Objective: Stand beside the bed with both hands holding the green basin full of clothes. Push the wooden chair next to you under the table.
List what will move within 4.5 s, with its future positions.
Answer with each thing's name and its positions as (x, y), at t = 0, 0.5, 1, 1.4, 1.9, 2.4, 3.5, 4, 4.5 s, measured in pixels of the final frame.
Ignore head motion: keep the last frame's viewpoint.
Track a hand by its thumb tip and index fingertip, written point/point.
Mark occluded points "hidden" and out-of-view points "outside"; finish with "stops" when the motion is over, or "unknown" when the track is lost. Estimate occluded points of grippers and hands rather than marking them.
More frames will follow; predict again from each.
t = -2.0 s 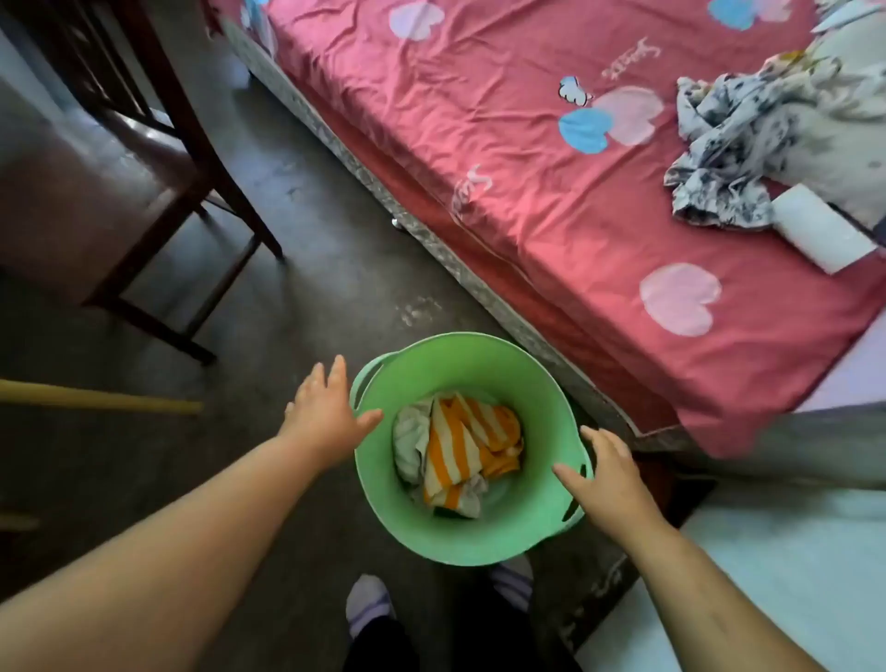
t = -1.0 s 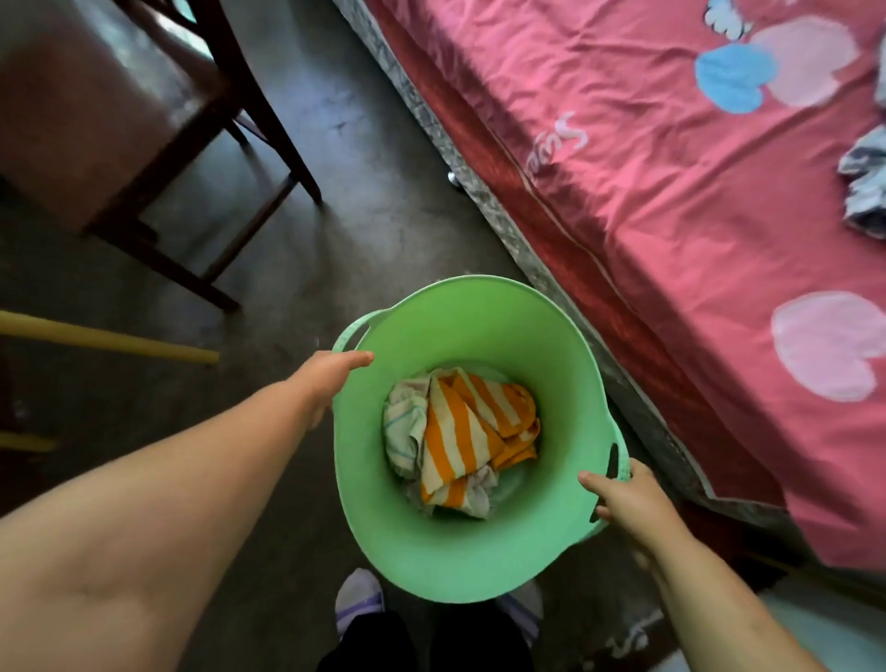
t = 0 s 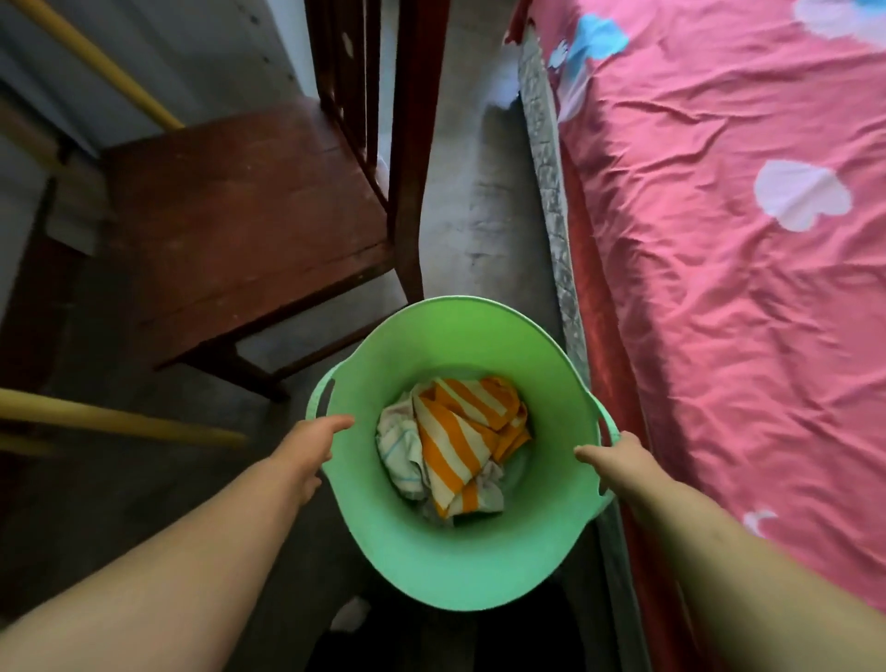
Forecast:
green basin with clothes: (462, 452) (455, 397) stops
dark wooden chair: (270, 222) (270, 222) (286, 184) (276, 198) (227, 217) (219, 251) (171, 201) (176, 237) (133, 216)
left hand: (359, 417)/(342, 421) (479, 19)/outside outside outside outside outside outside outside outside
right hand: (570, 450)/(607, 448) (570, 209)/(586, 229) outside outside outside outside outside outside outside

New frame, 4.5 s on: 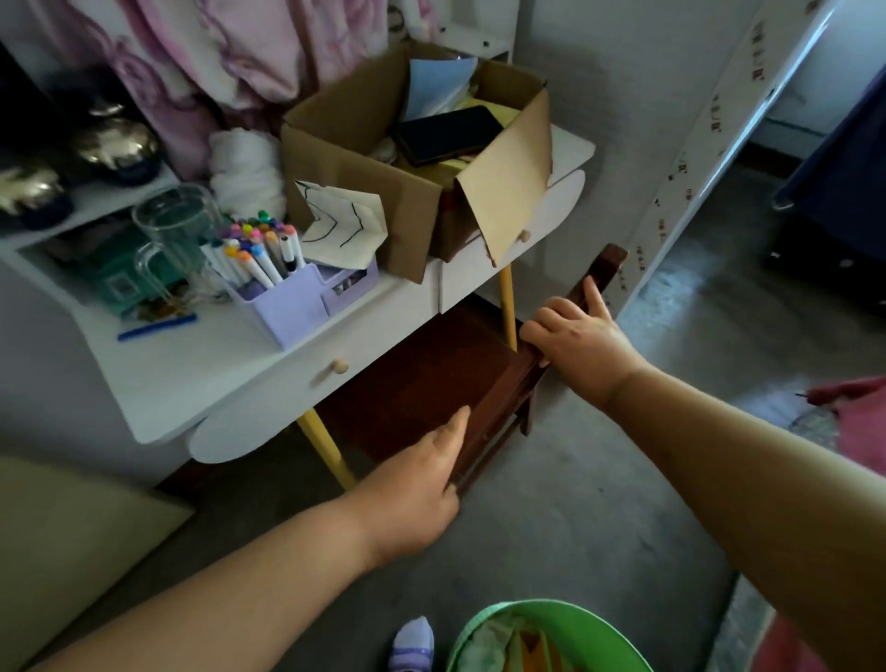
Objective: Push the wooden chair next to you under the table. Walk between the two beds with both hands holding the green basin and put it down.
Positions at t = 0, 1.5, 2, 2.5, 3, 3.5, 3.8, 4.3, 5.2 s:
green basin with clothes: (545, 646) (545, 646) (545, 646) (545, 646) outside outside (629, 589) (733, 451) (849, 310)
dark wooden chair: (457, 381) (487, 356) (404, 330) (404, 330) (404, 330) (404, 330) (404, 330) (404, 330) hidden
left hand: (465, 479)/(475, 395) (438, 383)/(463, 320) (557, 590)/(571, 518) outside/(498, 616) (495, 661)/(471, 600) (553, 558)/(541, 551) (634, 472)/(606, 452) (787, 327)/(741, 323) outside
right hand: (552, 357)/(521, 339) (543, 342)/(534, 274) (671, 627)/(667, 566) outside outside outside outside outside outside

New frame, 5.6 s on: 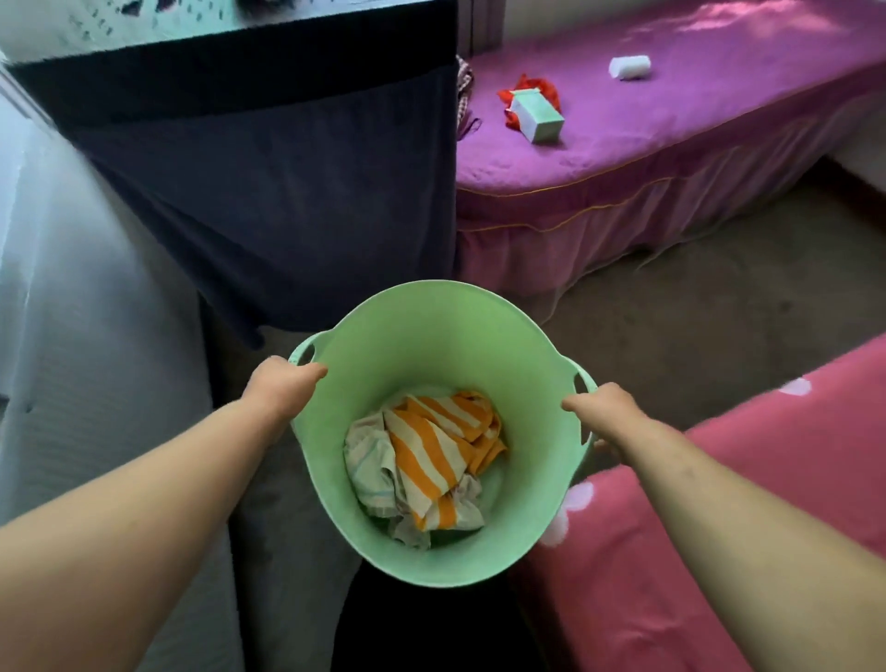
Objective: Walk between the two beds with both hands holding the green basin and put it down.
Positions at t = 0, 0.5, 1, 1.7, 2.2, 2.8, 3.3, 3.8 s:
green basin with clothes: (438, 432) (527, 298) (670, 234) (846, 163) outside outside outside outside
left hand: (323, 369)/(311, 388) (467, 225)/(454, 236) (627, 164)/(611, 172) (819, 103)/(799, 109) outside outside outside outside
right hand: (566, 404)/(578, 404) (632, 319)/(642, 336) (769, 271)/(774, 295) outside outside outside outside outside

